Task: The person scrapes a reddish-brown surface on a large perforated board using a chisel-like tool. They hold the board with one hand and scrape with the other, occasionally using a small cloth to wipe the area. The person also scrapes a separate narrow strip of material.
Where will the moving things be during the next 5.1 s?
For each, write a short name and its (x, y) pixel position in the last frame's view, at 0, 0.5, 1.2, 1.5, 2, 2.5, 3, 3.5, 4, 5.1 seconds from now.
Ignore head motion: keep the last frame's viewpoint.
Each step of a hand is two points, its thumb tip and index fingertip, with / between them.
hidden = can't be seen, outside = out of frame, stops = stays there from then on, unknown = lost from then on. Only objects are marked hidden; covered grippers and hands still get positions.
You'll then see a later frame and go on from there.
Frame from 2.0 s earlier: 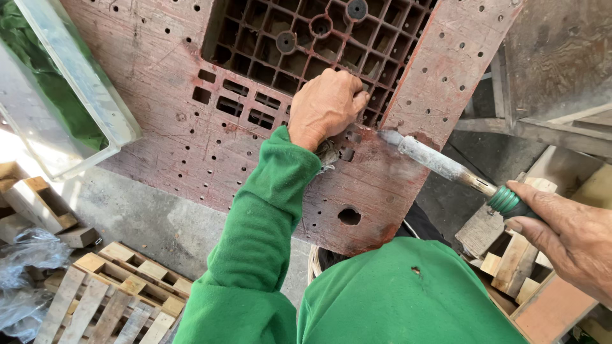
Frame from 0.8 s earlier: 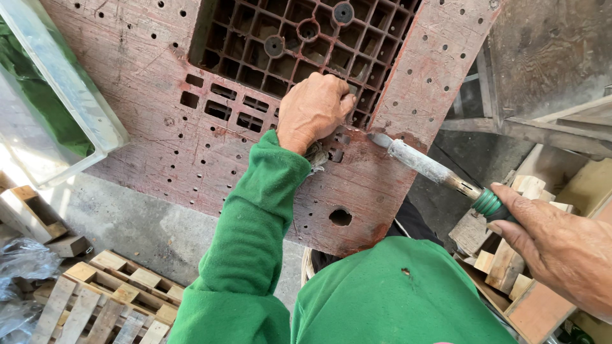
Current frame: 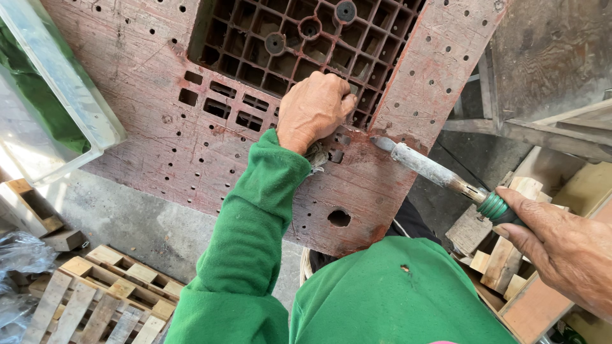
green-handled soldering iron: (459, 185) (467, 183) (455, 180) (454, 178) (471, 190) (484, 187) (457, 141) (453, 130) (450, 133) (448, 175)
small crumpled grey cloth: (318, 158) (318, 158) (318, 158) (318, 158) (318, 158) (318, 158) (318, 158) (318, 158) (318, 158) (288, 144)
left hand: (354, 97)/(348, 97) (353, 95)/(347, 95) (354, 93)/(349, 91) (353, 93)/(346, 95) (350, 91)/(346, 93) (307, 137)/(294, 120) (337, 188)/(322, 181) (384, 193)/(317, 167) (386, 192)/(319, 165) (310, 163)/(295, 134)
right hand: (496, 231)/(500, 192) (514, 237)/(517, 192) (496, 230)/(499, 190) (498, 228)/(499, 186) (507, 234)/(511, 194) (530, 228)/(527, 182) (520, 166)/(499, 120) (514, 150)/(490, 106) (513, 154)/(493, 109) (502, 230)/(489, 174)

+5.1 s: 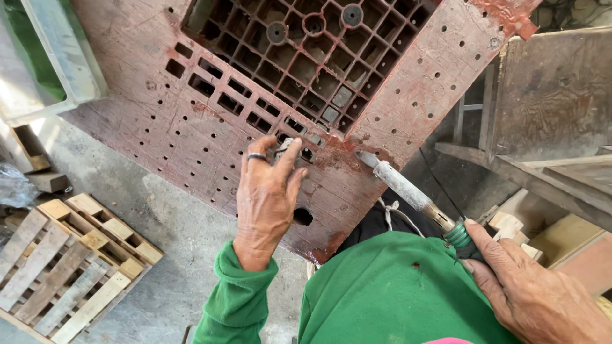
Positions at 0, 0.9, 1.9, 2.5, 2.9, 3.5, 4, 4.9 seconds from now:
green-handled soldering iron: (433, 212) (440, 207) (443, 201) (438, 201) (433, 195) (445, 191) (438, 207) (452, 203)
small crumpled grey cloth: (286, 148) (411, 92) stops
left hand: (304, 171)/(296, 140) (372, 104)/(341, 121) (369, 96)/(345, 117) (366, 90)/(354, 104) (368, 88)/(355, 104) (369, 89)/(351, 109) (363, 85)/(352, 99) (363, 87)/(346, 105)
right hand: (473, 276)/(472, 220) (472, 269)/(479, 218) (483, 263)/(483, 212) (475, 263)/(476, 211) (469, 256)/(470, 204) (473, 252)/(481, 202) (473, 264)/(475, 211) (487, 261)/(489, 212)

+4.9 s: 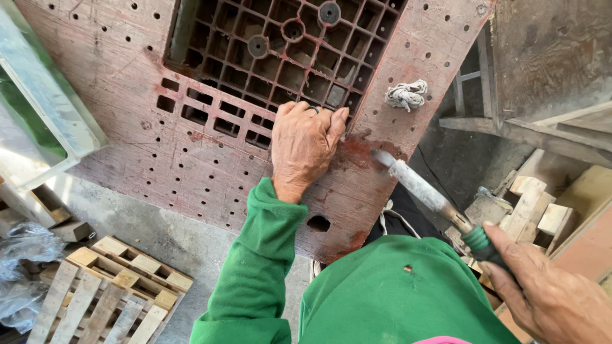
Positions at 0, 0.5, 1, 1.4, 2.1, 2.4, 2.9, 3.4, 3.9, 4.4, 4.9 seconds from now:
green-handled soldering iron: (450, 213) (459, 210) (464, 204) (423, 219) (328, 247) (331, 243) (366, 242) (365, 237) (362, 230) (368, 235) (373, 239)
left hand: (345, 110)/(331, 129) (350, 112)/(329, 132) (323, 193)/(312, 184) (430, 288)/(431, 281) (353, 306)/(357, 277) (365, 311)/(358, 282) (409, 286)/(370, 277) (416, 279)/(372, 274) (417, 271)/(367, 272) (427, 276)/(372, 275) (429, 279)/(377, 279)
right hand: (489, 272)/(489, 221) (502, 264)/(503, 221) (525, 253)/(508, 200) (479, 281)/(465, 222) (377, 312)/(370, 286) (349, 133)/(340, 126) (342, 91)/(336, 84) (338, 92)/(331, 86) (338, 91)/(332, 86) (340, 86)/(331, 85) (339, 85)/(331, 85)

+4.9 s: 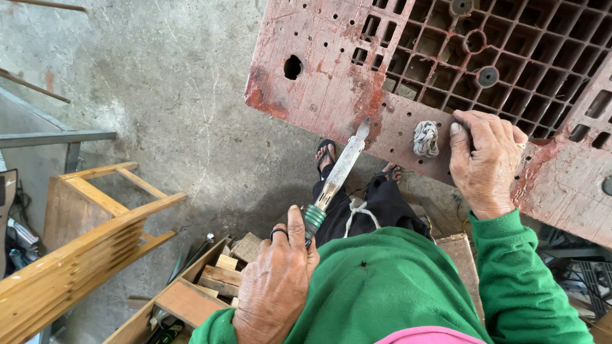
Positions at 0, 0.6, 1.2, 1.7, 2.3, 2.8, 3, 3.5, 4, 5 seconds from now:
green-handled soldering iron: (328, 193) (326, 196) (322, 198) (327, 197) (335, 186) (334, 180) (336, 181) (329, 185) (331, 185) (330, 194)
left hand: (316, 247)/(290, 205) (315, 249)/(288, 208) (309, 252)/(284, 214) (312, 249)/(288, 210) (320, 240)/(294, 199) (319, 234)/(294, 196) (322, 229)/(296, 196) (317, 234)/(291, 198) (317, 236)/(293, 199) (315, 245)/(290, 205)

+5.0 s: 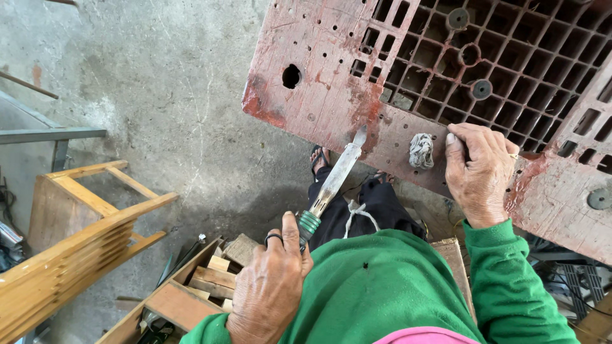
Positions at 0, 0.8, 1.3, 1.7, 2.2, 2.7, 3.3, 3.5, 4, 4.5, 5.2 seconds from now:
green-handled soldering iron: (324, 199) (331, 186) (328, 188) (318, 198) (319, 204) (320, 203) (325, 196) (326, 192) (329, 189) (324, 203) (326, 196)

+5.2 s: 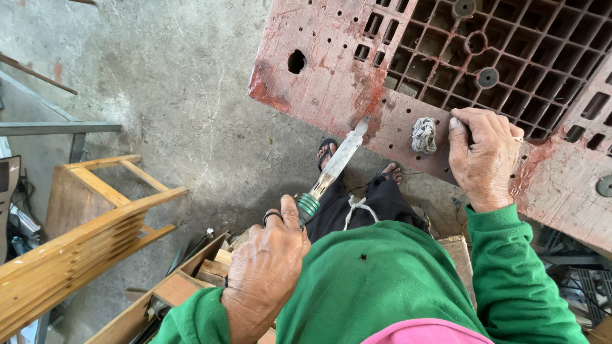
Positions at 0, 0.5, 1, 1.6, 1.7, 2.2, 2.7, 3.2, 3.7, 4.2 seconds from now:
green-handled soldering iron: (324, 182) (320, 188) (318, 195) (317, 190) (317, 190) (317, 194) (310, 188) (421, 165) (394, 222) (357, 225)
left hand: (303, 235)/(283, 197) (300, 241)/(280, 204) (300, 246)/(276, 212) (298, 243)/(276, 206) (299, 243)/(277, 206) (298, 244)/(276, 208) (291, 237)/(272, 192) (367, 211)/(362, 152) (366, 56)/(376, 40) (400, 41)/(407, 21)
right hand: (456, 124)/(455, 122) (456, 125)/(455, 122) (456, 125)/(455, 123) (454, 126)/(453, 123) (454, 126)/(453, 123) (454, 127)/(453, 125) (490, 138)/(496, 129) (360, 206)/(375, 188) (372, 265)/(393, 250) (342, 277)/(375, 255)

